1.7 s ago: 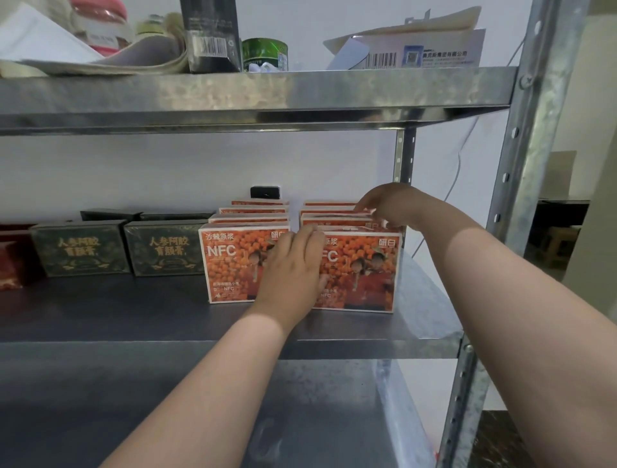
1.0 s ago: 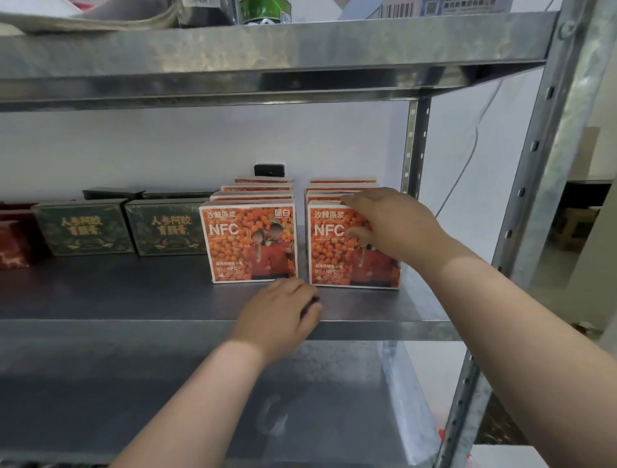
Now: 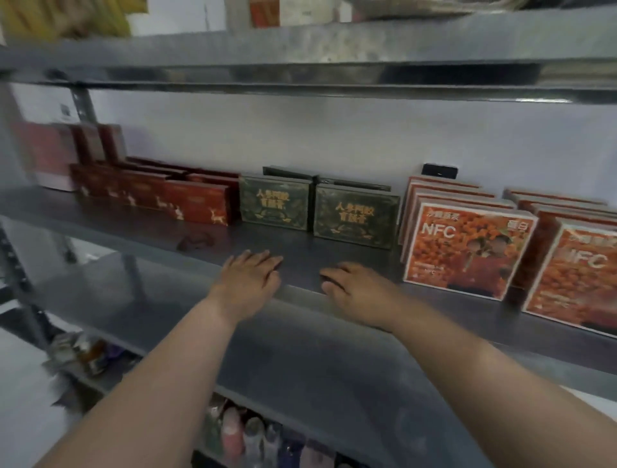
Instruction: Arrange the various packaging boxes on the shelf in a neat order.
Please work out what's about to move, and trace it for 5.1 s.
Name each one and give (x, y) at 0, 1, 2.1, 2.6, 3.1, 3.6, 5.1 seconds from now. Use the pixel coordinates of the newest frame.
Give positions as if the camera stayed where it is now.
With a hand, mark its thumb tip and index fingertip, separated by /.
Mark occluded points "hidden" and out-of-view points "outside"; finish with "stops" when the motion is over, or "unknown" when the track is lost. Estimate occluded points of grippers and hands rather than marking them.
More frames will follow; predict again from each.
pink blossom box: (85, 143) (85, 143) (85, 143) (85, 143) (85, 143) (85, 143) (90, 130)
pink blossom box: (109, 143) (109, 143) (81, 139) (78, 136) (59, 129) (87, 137) (113, 128)
left hand: (278, 269)/(281, 255) (65, 213)/(86, 206) (51, 136)/(55, 121) (57, 139)/(56, 123) (40, 135)/(36, 118) (34, 140)/(23, 121) (33, 141)/(20, 120)
right hand: (322, 282)/(320, 268) (82, 221)/(93, 214) (79, 129)/(86, 120) (84, 132)/(85, 126) (101, 116)/(105, 110) (110, 131)/(110, 124) (84, 131)/(87, 125)

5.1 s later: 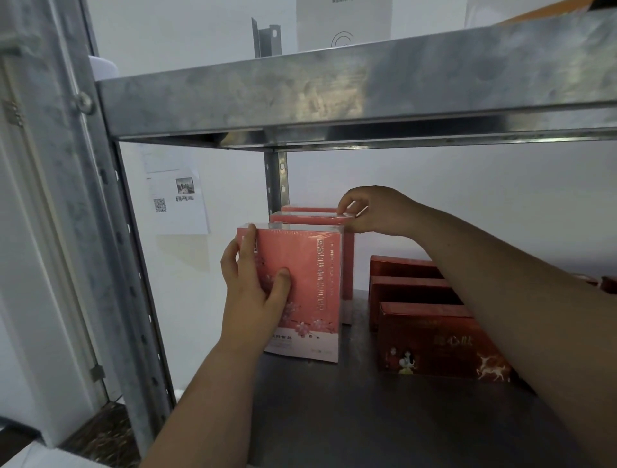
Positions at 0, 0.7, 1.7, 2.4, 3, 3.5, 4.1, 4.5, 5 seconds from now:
pink blossom box: (293, 293) (290, 291) (296, 293) (295, 292) (297, 272) stops
red deer box: (403, 267) (403, 267) (403, 267) (403, 267) (403, 267) (403, 267) (417, 270) stops
red deer box: hidden hidden (539, 281) (539, 281) (539, 281) (539, 281) (542, 278) (547, 278) (554, 278)
left hand: (284, 267)/(251, 226) (337, 396)/(334, 369) (336, 400)/(338, 380) (336, 401)/(337, 385) (430, 326)/(436, 316) (425, 260)/(431, 241) (425, 266)/(433, 262) stops
right hand: (341, 227)/(339, 215) (320, 250)/(319, 227) (335, 245)/(327, 226) (334, 247)/(327, 227) (465, 274)/(460, 260) (534, 273)/(514, 254) (535, 281)/(511, 266) stops

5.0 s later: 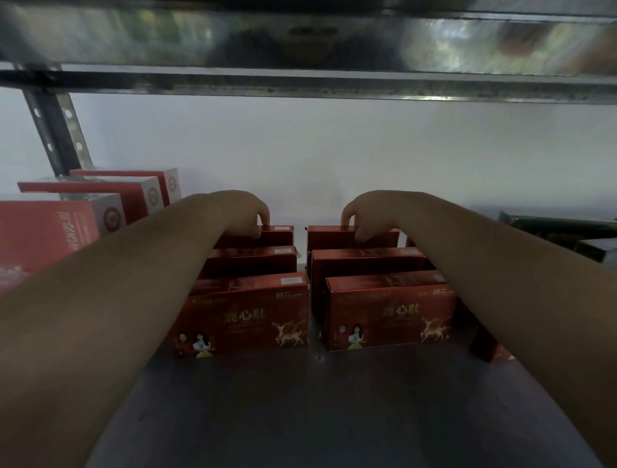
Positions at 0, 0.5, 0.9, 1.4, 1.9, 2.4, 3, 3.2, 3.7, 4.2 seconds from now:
red deer box: (242, 317) (242, 317) (242, 317) (242, 317) (242, 317) (239, 313) (236, 306) (232, 304) stops
red deer box: (389, 311) (389, 311) (389, 311) (389, 311) (389, 311) (390, 312) (376, 303) (372, 301) stops
red deer box: (251, 262) (241, 262) (244, 260) (243, 258) (241, 251) stops
red deer box: (369, 262) (367, 262) (362, 259) (361, 257) (360, 256) (357, 250) stops
left hand: (257, 234)/(267, 226) (278, 251)/(273, 241) (254, 260)/(265, 245) (255, 254)/(268, 238) (261, 244)/(274, 210) (276, 316)/(282, 265) (256, 322)/(266, 266) (252, 320)/(262, 264) stops
right hand: (358, 239)/(343, 227) (344, 254)/(339, 240) (347, 261)/(340, 243) (345, 256)/(338, 239) (337, 241)/(335, 227) (333, 317)/(330, 272) (337, 315)/(339, 266) (334, 314)/(338, 263) (332, 311)/(337, 261) (331, 310)/(338, 261)

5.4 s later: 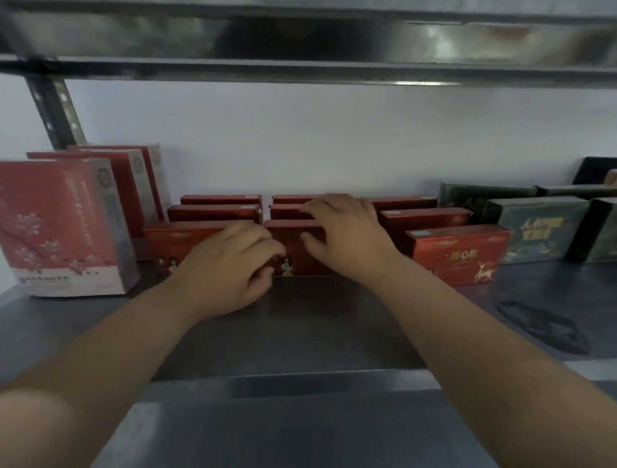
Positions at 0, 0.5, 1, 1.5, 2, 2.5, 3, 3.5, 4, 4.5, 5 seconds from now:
red deer box: (457, 256) (457, 256) (457, 256) (457, 256) (457, 256) (457, 256) (457, 256) (453, 260) (424, 250) stops
red deer box: (424, 220) (424, 220) (424, 220) (424, 220) (409, 223) (401, 222) (398, 221) (399, 213) stops
red deer box: (403, 204) (403, 204) (389, 204) (391, 203) stops
left hand: (268, 267)/(279, 247) (408, 317)/(415, 303) stops
right hand: (307, 236)/(307, 208) (402, 199)/(391, 187) (400, 204)/(390, 198) (388, 195)/(383, 187) (404, 221)/(394, 209) (397, 216)/(389, 204) (397, 217)/(390, 205) (427, 258)/(413, 234) (397, 248)/(390, 217) stops

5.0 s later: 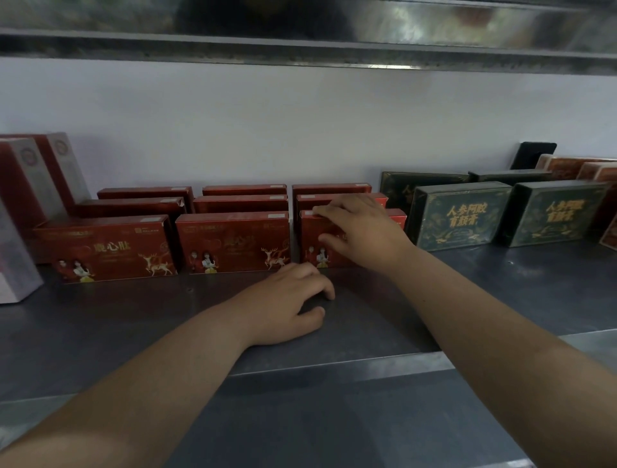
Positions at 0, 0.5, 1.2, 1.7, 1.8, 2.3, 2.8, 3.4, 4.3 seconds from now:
left hand: (327, 308)/(337, 295) (326, 309)/(337, 295) (463, 326)/(463, 301) (511, 305)/(496, 296) (521, 274)/(517, 265) (441, 160)/(441, 150) (423, 179)/(427, 171) (421, 176)/(421, 168) (425, 174)/(423, 163)
right hand: (325, 239)/(321, 208) (352, 260)/(342, 242) (497, 302)/(478, 283) (543, 280)/(523, 270) (543, 256)/(524, 248) (515, 163)/(504, 158) (500, 185)/(488, 175) (493, 184)/(481, 173) (493, 181)/(477, 164)

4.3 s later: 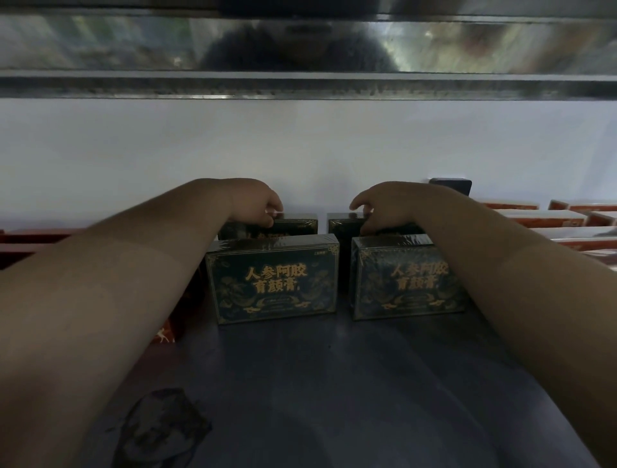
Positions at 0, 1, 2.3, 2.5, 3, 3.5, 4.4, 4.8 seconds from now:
green box with gold lettering: (274, 279) (268, 279) (259, 278) (258, 278) (258, 278) (257, 278) (269, 279) (269, 279)
green box with gold lettering: (410, 276) (410, 276) (399, 274) (399, 273) (401, 273) (400, 273) (386, 275) (386, 275)
left hand: (272, 219)/(282, 204) (290, 282)/(294, 237) (278, 278)/(283, 235) (278, 278)/(284, 233) (278, 278)/(284, 233) (278, 278)/(283, 233) (459, 424)/(445, 361) (602, 436)/(556, 372)
right hand: (360, 228)/(350, 205) (356, 280)/(360, 231) (349, 281)/(358, 233) (350, 280)/(358, 234) (351, 280)/(360, 233) (349, 281)/(358, 235) (522, 427)/(489, 377) outside

